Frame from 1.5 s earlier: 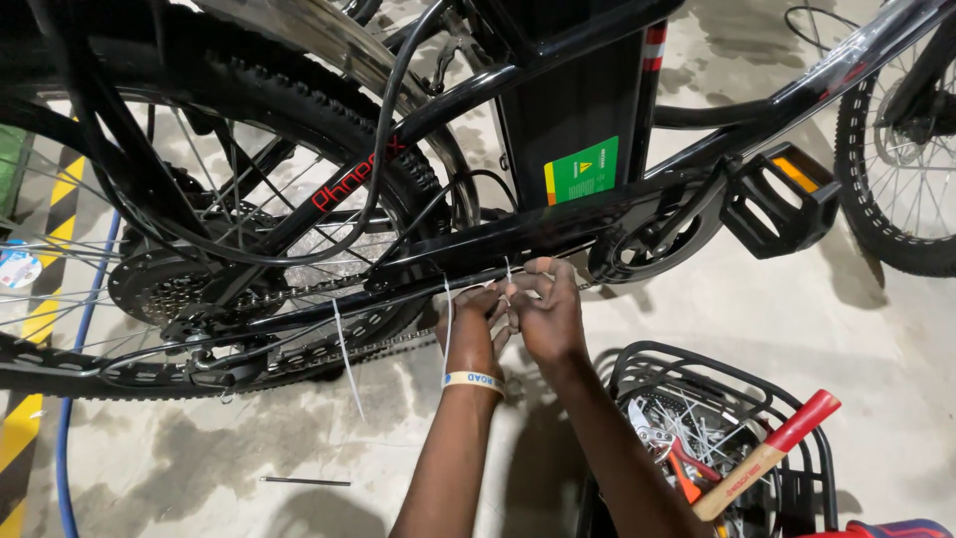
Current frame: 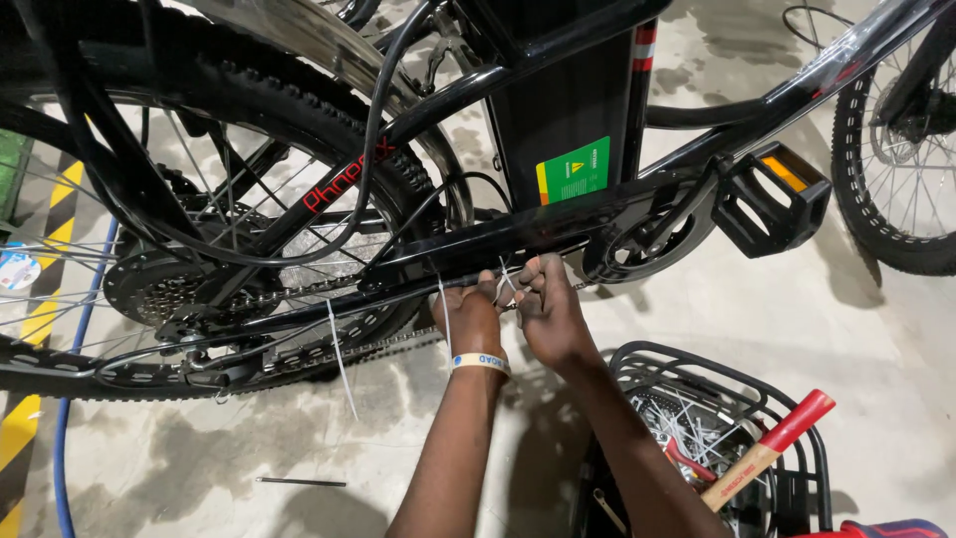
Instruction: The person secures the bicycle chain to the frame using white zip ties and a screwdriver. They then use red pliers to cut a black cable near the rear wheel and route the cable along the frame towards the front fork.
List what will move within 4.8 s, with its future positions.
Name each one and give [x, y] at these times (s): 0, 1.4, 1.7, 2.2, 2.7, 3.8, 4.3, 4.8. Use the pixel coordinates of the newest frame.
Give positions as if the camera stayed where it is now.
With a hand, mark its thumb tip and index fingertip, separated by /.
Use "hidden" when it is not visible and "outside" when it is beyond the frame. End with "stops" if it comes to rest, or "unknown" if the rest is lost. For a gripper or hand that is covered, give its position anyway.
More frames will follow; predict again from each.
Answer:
small red-handled snips: [687, 460] [687, 460] [687, 460] [687, 460] hidden [641, 349] [579, 359] [563, 334]
white zip tie: [506, 278] [506, 278] [506, 276] [509, 278] [563, 270] [495, 303] stops
left hand: [486, 274]/[475, 261] [484, 272]/[479, 269] [486, 271]/[485, 277] [488, 268]/[484, 282] [575, 308]/[563, 277] [587, 347]/[581, 354] [545, 358]/[556, 345] [529, 413]/[504, 321]
right hand: [520, 291]/[521, 276] [517, 292]/[531, 272] [519, 296]/[535, 274] [526, 301]/[540, 277] [670, 344]/[683, 328] [666, 370]/[696, 335] [588, 386]/[606, 401] [571, 374]/[556, 357]

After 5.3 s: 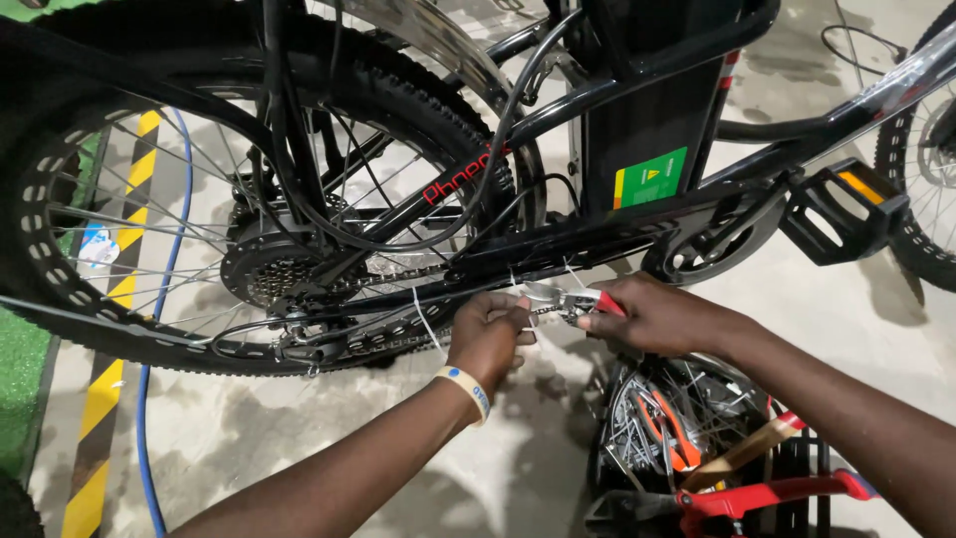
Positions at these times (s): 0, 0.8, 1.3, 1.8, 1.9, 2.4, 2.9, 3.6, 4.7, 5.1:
small red-handled snips: [575, 302] [570, 291] [567, 287] [547, 306] [539, 306] [485, 309] [466, 298] [594, 294] [632, 261] [635, 257]
white zip tie: [575, 276] [575, 276] [575, 276] [575, 276] [575, 276] [575, 276] [575, 276] [575, 276] [593, 262] [594, 266]
white zip tie: [520, 296] [522, 307] [521, 305] [491, 367] [471, 392] hidden hidden hidden hidden hidden
left hand: [527, 310]/[520, 307] [519, 318]/[510, 299] [519, 316]/[511, 299] [488, 359]/[489, 349] [463, 394]/[473, 380] [427, 321]/[439, 319] [448, 329]/[450, 328] [507, 371]/[498, 357] [592, 304]/[599, 297] [591, 308]/[599, 300]
right hand: [596, 328]/[614, 339] [572, 312]/[586, 323] [569, 305]/[591, 319] [554, 328]/[563, 329] [545, 325]/[553, 290] [504, 330]/[529, 343] [488, 309]/[508, 325] [601, 332]/[608, 334] [650, 288]/[671, 278] [645, 284]/[675, 272]

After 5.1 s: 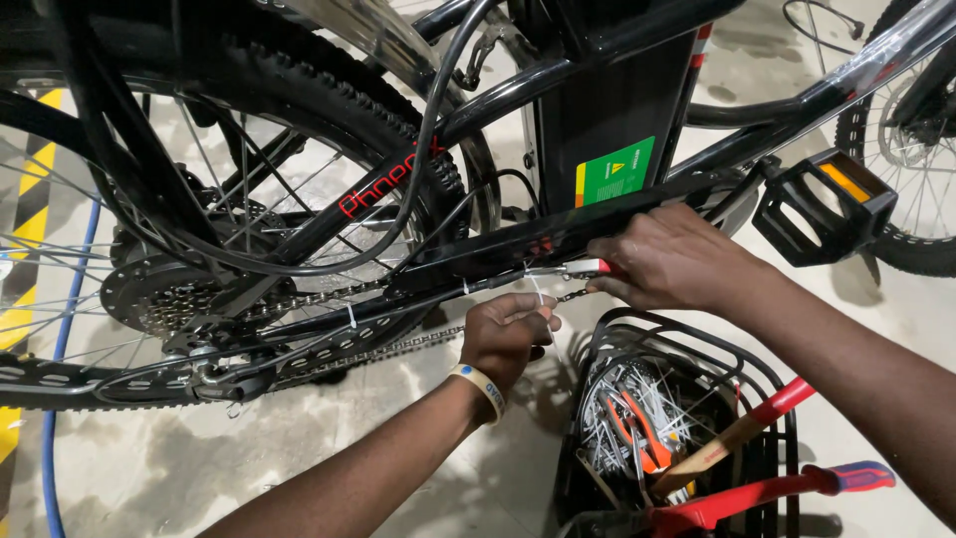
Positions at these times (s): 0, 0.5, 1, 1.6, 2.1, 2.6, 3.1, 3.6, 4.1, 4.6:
black wire basket of tools: [680, 430] [680, 430] [680, 430] [680, 430] [680, 430] [680, 430] [680, 430] [673, 409] [584, 335] [606, 272]
large red-handled bolt cutters: [710, 514] [710, 514] [710, 514] [710, 514] [732, 474] [707, 457] [702, 436] [682, 422] [559, 345] [580, 272]
small red-handled snips: [583, 269] [597, 307] [699, 351] [682, 388] [682, 388] [682, 388] hidden hidden hidden hidden
white zip tie: [538, 293] [547, 324] hidden hidden hidden hidden hidden hidden hidden hidden
left hand: [544, 320]/[552, 307] [547, 337]/[551, 334] [579, 390]/[576, 378] [569, 374]/[554, 372] [559, 390]/[559, 392] [548, 349]/[563, 388] [587, 378]/[581, 406] [572, 357]/[554, 391] [491, 310]/[489, 315] [516, 218]/[502, 247]
right hand: [597, 287]/[627, 271] [603, 335]/[627, 323] [662, 381]/[659, 408] [774, 368]/[815, 357] [689, 504]/[680, 451] [654, 485]/[665, 423] [636, 448]/[655, 407] [714, 399]/[778, 408] [658, 366]/[673, 354] [684, 347]/[693, 362]

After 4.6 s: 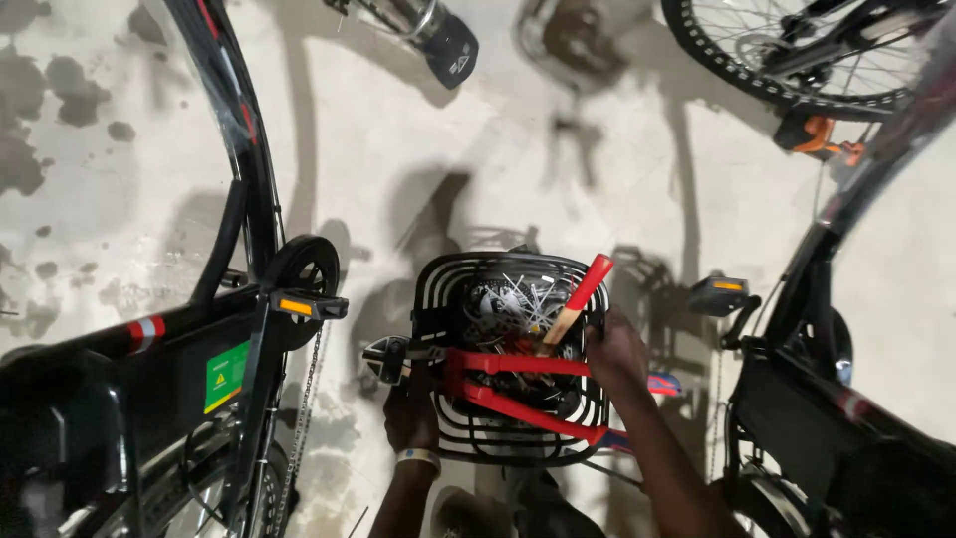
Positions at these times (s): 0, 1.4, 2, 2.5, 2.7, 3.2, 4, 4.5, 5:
black wire basket of tools: [511, 359] hidden hidden hidden hidden hidden outside outside outside
large red-handled bolt cutters: [500, 384] hidden hidden hidden hidden hidden hidden outside outside
left hand: [415, 371]/[425, 382] outside outside outside outside outside outside outside outside
right hand: [592, 331]/[603, 328] outside outside outside outside outside outside outside [916, 525]/[929, 498]

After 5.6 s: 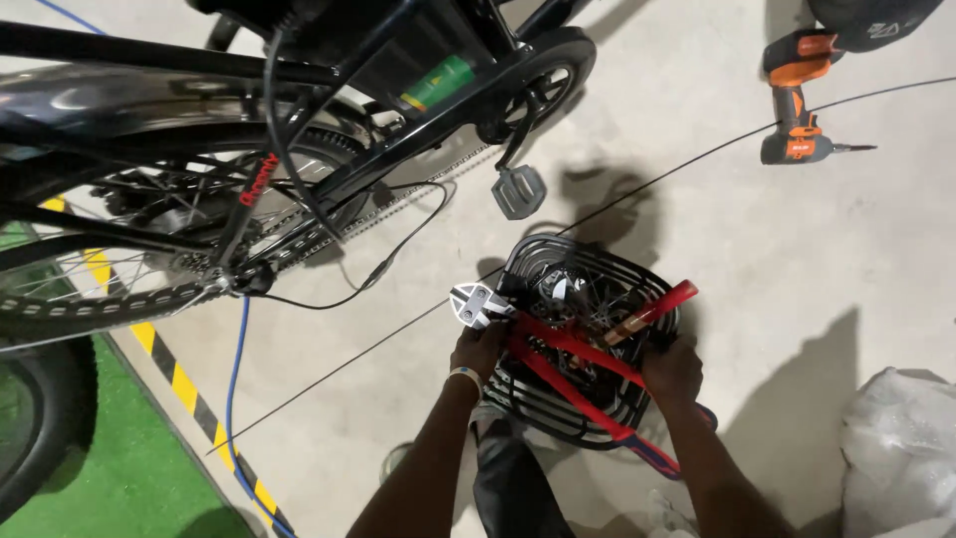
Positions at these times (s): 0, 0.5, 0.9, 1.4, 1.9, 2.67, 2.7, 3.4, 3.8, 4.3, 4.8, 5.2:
black wire basket of tools: [580, 341] [581, 315] [586, 360] stops
large red-handled bolt cutters: [556, 359] [551, 329] [573, 361] [573, 361] [573, 361] [573, 361] [573, 361] [608, 400] [489, 373] [450, 347] [483, 351] [505, 364]
long thin black cable: [575, 226] [575, 226] [575, 226] [512, 285] [526, 265] [535, 268] [547, 267] [595, 271] [521, 262] stops
left hand: [505, 330]/[497, 331] [540, 309]/[525, 309] [522, 320]/[529, 312] [411, 343]/[411, 338] [410, 339]/[408, 315] [396, 309]/[404, 304] [396, 307]/[404, 303] [421, 312]/[440, 291] [491, 339]/[512, 349] [460, 326]/[483, 337] [445, 335]/[456, 317] [407, 307]/[408, 300]
right hand: [654, 343]/[675, 347] [632, 323]/[667, 330] [525, 315]/[541, 310] [444, 319]/[447, 319] [481, 276]/[485, 270] [513, 275]/[528, 265] [518, 285]/[535, 269] [623, 355]/[647, 345] [515, 362]/[523, 336] [479, 363]/[498, 342] [511, 360]/[523, 361] [498, 372]/[529, 351]

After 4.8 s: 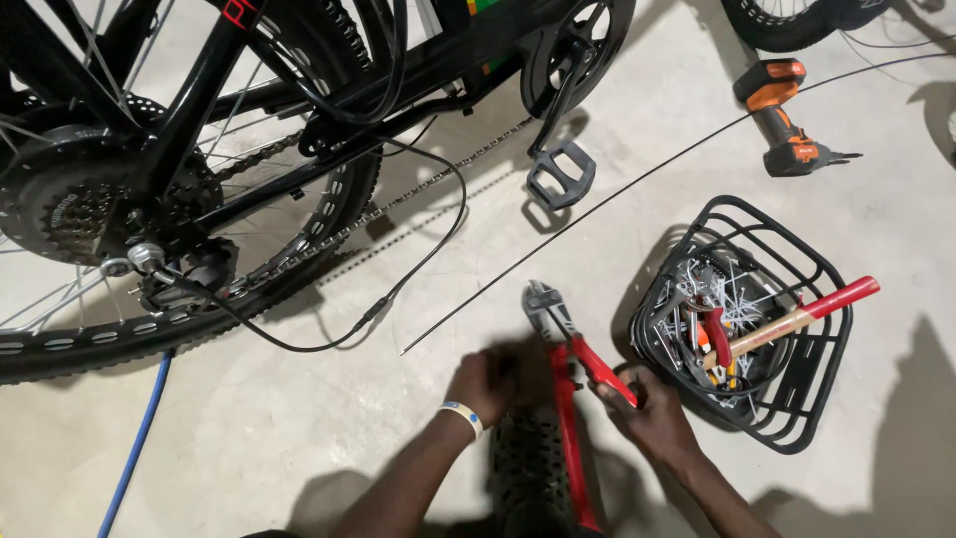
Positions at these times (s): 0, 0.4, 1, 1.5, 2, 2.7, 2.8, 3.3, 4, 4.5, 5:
large red-handled bolt cutters: [575, 381] [611, 391] [604, 367] [604, 367] [604, 367] [604, 367] [604, 367] [604, 367] [610, 373] stops
long thin black cable: [657, 167] [665, 174] [671, 168] [703, 162] [691, 168] [683, 170] [677, 171] [669, 165] [693, 165] [697, 170] [691, 156]
left hand: [510, 380]/[516, 356] [445, 361]/[444, 353] [474, 367]/[494, 351] [481, 374]/[504, 342] [509, 316]/[504, 338] [505, 318]/[525, 315] [508, 314]/[521, 317] [505, 311]/[516, 326] [492, 321]/[496, 329] [494, 317]/[494, 331] [489, 301]/[495, 311]
right hand: [603, 394]/[618, 394] [594, 413]/[622, 378] [457, 392]/[569, 301] [459, 396]/[557, 310] [452, 400]/[551, 293] [452, 404]/[546, 293] [449, 402]/[550, 289] [451, 404]/[551, 295] [607, 391]/[631, 364] [621, 393]/[641, 356] [623, 389]/[641, 352]

